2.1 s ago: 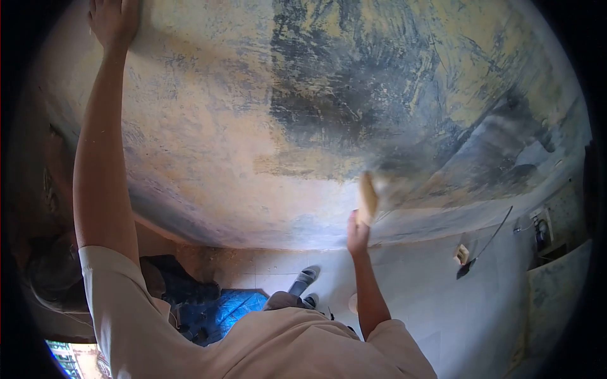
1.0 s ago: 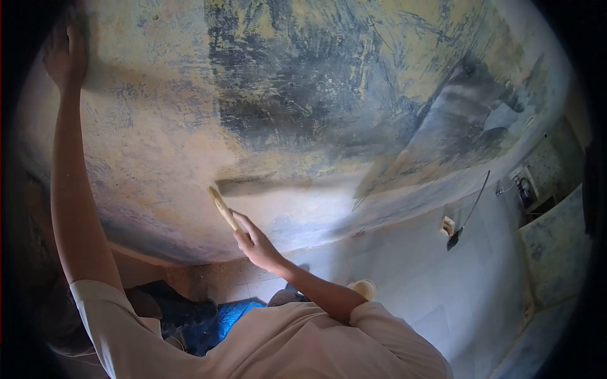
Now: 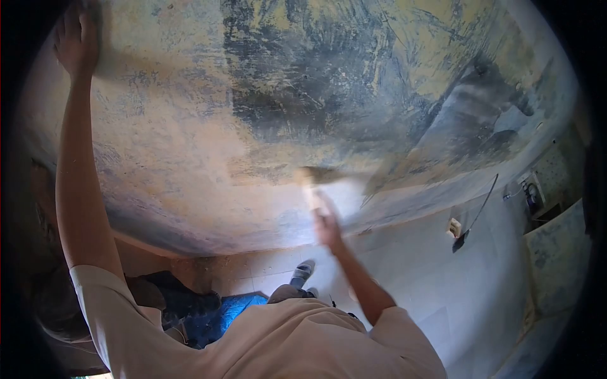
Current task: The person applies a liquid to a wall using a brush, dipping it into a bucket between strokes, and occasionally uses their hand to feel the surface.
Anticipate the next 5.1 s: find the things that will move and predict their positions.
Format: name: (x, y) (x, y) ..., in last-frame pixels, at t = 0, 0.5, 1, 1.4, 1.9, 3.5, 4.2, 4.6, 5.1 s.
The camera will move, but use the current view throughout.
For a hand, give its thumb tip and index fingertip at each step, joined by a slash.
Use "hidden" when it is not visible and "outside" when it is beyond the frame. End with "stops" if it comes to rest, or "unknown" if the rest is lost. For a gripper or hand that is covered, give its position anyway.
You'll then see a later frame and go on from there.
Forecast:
wide wooden paintbrush with red tip: (313, 196) (299, 202) (411, 285) (362, 344) (364, 292) (405, 253) (277, 198) (400, 179) (325, 198)
small grey sanding pad: hidden hidden hidden hidden hidden (80, 52) (74, 48) (72, 50) (85, 24)
right hand: (314, 209)/(319, 191) (295, 214)/(301, 202) (404, 286)/(411, 282) (359, 351)/(365, 346) (364, 294)/(364, 295) (405, 263)/(398, 262) (288, 211)/(278, 215) (395, 190)/(403, 185) (330, 215)/(334, 197)

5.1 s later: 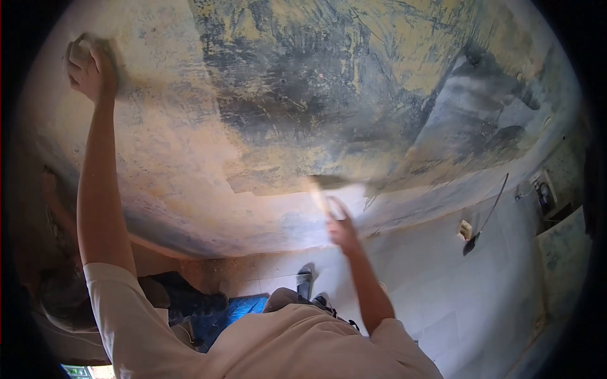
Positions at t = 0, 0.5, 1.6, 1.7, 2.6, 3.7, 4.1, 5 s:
wide wooden paintbrush with red tip: (321, 200) (304, 208) (230, 234) (240, 229) (257, 224) (260, 224) (243, 196) (199, 97)
small grey sanding pad: (85, 46) (87, 49) hidden hidden (82, 49) (72, 66) (70, 69) (76, 56)
right hand: (326, 216)/(330, 198) (282, 227)/(311, 219) (242, 245)/(244, 232) (246, 243)/(246, 229) (260, 247)/(262, 232) (257, 228)/(258, 233) (247, 193)/(245, 208) (193, 120)/(196, 120)

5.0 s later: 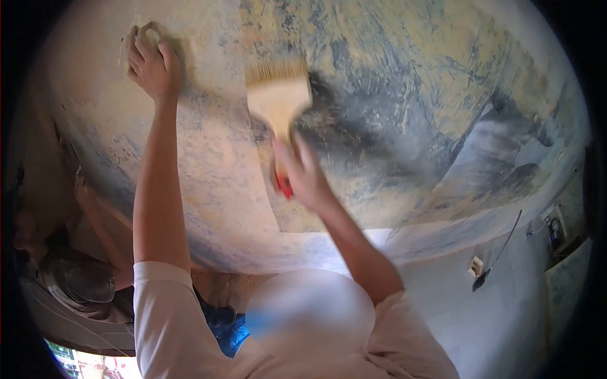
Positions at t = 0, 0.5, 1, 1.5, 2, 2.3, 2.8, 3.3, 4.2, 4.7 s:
wide wooden paintbrush with red tip: (280, 118) (276, 87) (273, 97) outside (322, 291) (327, 267) (356, 190) outside outside (489, 3)
small grey sanding pad: (145, 42) (145, 38) (143, 41) (143, 42) (146, 42) (145, 43) (144, 44) (144, 44) (139, 48) (142, 21)
left hand: (162, 40)/(148, 23) (161, 41)/(143, 25) (160, 43)/(145, 26) (160, 43)/(146, 25) (159, 45)/(146, 27) (160, 46)/(145, 28) (158, 49)/(145, 29) (158, 50)/(146, 29) (156, 51)/(148, 31) (156, 16)/(137, 9)
right hand: (277, 139)/(269, 139) (271, 112)/(261, 119) (266, 119)/(259, 138) outside/(240, 11) (311, 303)/(316, 300) (324, 283)/(325, 291) (365, 215)/(374, 204) outside unknown

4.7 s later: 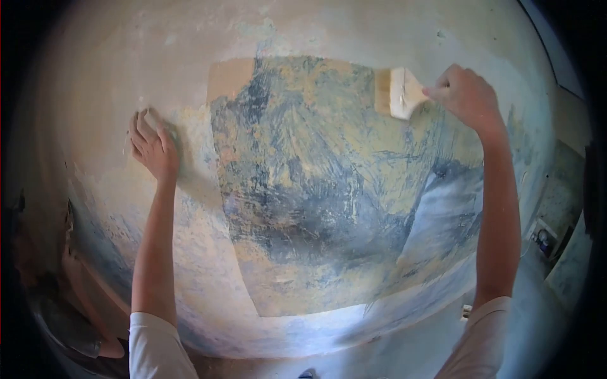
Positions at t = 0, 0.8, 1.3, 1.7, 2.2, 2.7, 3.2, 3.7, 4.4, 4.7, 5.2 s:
wide wooden paintbrush with red tip: (412, 93) (468, 117) (465, 120) (407, 90) (507, 180) outside (464, 236) (430, 199) (395, 287) (452, 180) (392, 302)
small grey sanding pad: (147, 122) (151, 124) (151, 124) (152, 125) (152, 125) (154, 122) (181, 96) (183, 98) stops
left hand: (159, 121)/(143, 108) (162, 122)/(147, 109) (160, 125)/(146, 111) (161, 125)/(144, 112) (162, 124)/(144, 110) (163, 119)/(145, 107) (188, 97)/(175, 76) (190, 98)/(177, 77) stops
right hand: (421, 90)/(439, 90) (481, 120)/(491, 122) (476, 125)/(484, 128) (427, 98)/(438, 100) (514, 185)/(521, 191) (381, 378)/outside (461, 255)/(458, 258) (429, 220)/(435, 206) (402, 295)/(402, 287) (460, 197)/(461, 192) (393, 314)/(396, 310)

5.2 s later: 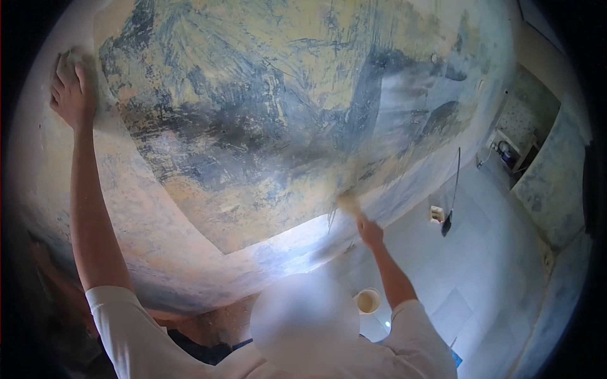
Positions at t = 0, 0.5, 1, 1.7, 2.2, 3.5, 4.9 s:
wide wooden paintbrush with red tip: (353, 208) (367, 335) (336, 197) (281, 229) (288, 257) (281, 165) (280, 202)
small grey sanding pad: (74, 63) (74, 61) (73, 67) (76, 70) (77, 72) (72, 74) (70, 77)
right hand: (357, 222)/(359, 216) (369, 331)/(371, 328) (352, 218)/(346, 210) (295, 214)/(295, 211) (297, 247)/(289, 241) (269, 153)/(262, 136) (274, 196)/(269, 183)

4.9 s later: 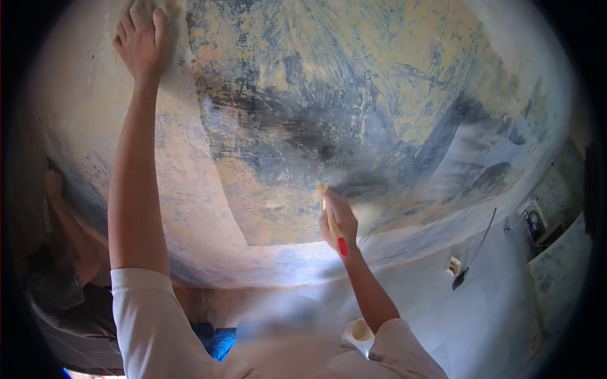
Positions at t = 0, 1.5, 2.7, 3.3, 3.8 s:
wide wooden paintbrush with red tip: (332, 218) (343, 332) (343, 332) (346, 333) (349, 331)
right hand: (328, 211)/(328, 196) (338, 336)/(336, 333) (337, 337)/(336, 334) (337, 336)/(337, 330) (340, 331)/(344, 331)

